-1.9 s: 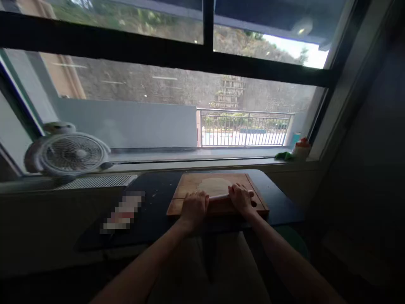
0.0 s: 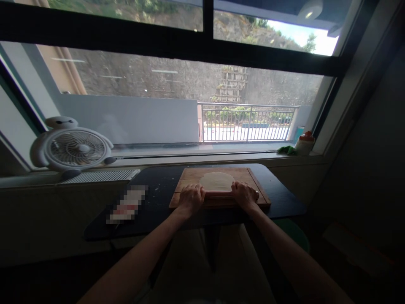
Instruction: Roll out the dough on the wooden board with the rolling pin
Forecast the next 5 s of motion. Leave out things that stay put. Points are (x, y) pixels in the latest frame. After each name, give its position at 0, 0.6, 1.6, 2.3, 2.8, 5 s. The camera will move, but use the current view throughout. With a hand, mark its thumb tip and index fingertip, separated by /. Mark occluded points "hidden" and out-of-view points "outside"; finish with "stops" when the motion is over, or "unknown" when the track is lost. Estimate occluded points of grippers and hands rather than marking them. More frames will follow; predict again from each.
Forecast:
wooden rolling pin with red label: (219, 194) (219, 186) (219, 186) (220, 190) (219, 182) (237, 173)
left hand: (203, 188)/(201, 190) (204, 173)/(202, 178) (205, 176)/(205, 176) (211, 188)/(208, 179) (193, 174)/(193, 178) unknown
right hand: (234, 183)/(234, 189) (230, 171)/(232, 176) (231, 171)/(233, 175) (232, 179)/(234, 185) (231, 186)/(235, 187) (242, 179)/(246, 171)

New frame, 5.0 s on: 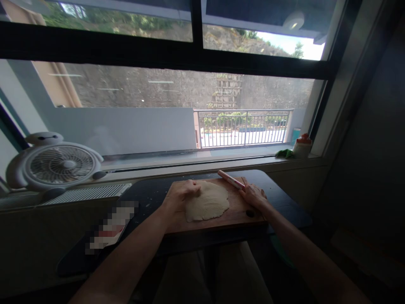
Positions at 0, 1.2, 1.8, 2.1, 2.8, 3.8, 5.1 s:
wooden rolling pin with red label: (235, 183) (235, 183) (238, 185) (234, 184) (227, 183) (207, 200) (208, 202)
flat sheet of dough: hidden (208, 198) (208, 193) (204, 205) (208, 202) stops
right hand: (241, 190)/(244, 180) (240, 191)/(244, 180) (240, 190)/(244, 182) (240, 191)/(245, 177) (234, 191)/(236, 185) (222, 187)/(224, 193) (222, 188)/(225, 194)

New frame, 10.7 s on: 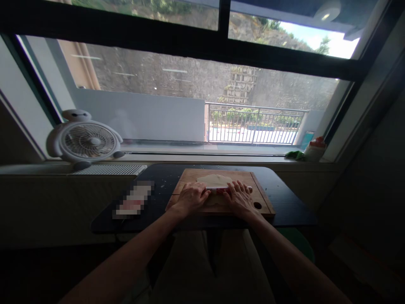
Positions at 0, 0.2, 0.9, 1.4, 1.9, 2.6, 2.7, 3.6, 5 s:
wooden rolling pin with red label: (217, 191) (217, 189) (218, 191) (216, 182) (213, 178) (216, 182) (217, 179) (214, 179) (207, 184)
left hand: (209, 192)/(207, 190) (211, 187)/(206, 183) (211, 192)/(208, 185) (213, 176)/(208, 181) (209, 167)/(204, 171) (213, 184)/(213, 175) (213, 175)/(212, 171) (209, 176)/(207, 174) (192, 198)/(192, 188)
right hand: (226, 193)/(229, 183) (225, 189)/(228, 183) (227, 195)/(230, 184) (222, 175)/(224, 178) (218, 168)/(219, 172) (224, 181)/(221, 180) (223, 172)/(222, 174) (224, 169)/(223, 167) (211, 169)/(209, 168)

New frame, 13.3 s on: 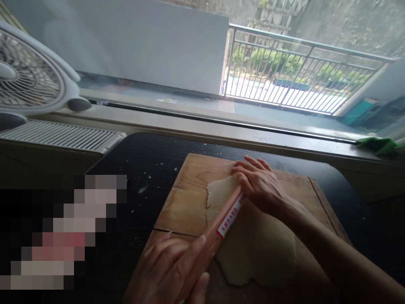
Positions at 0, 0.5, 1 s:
wooden rolling pin with red label: (227, 221) (215, 214) (228, 222)
right hand: (241, 175)/(231, 174) (208, 161)/(208, 159) (242, 174)/(233, 171)

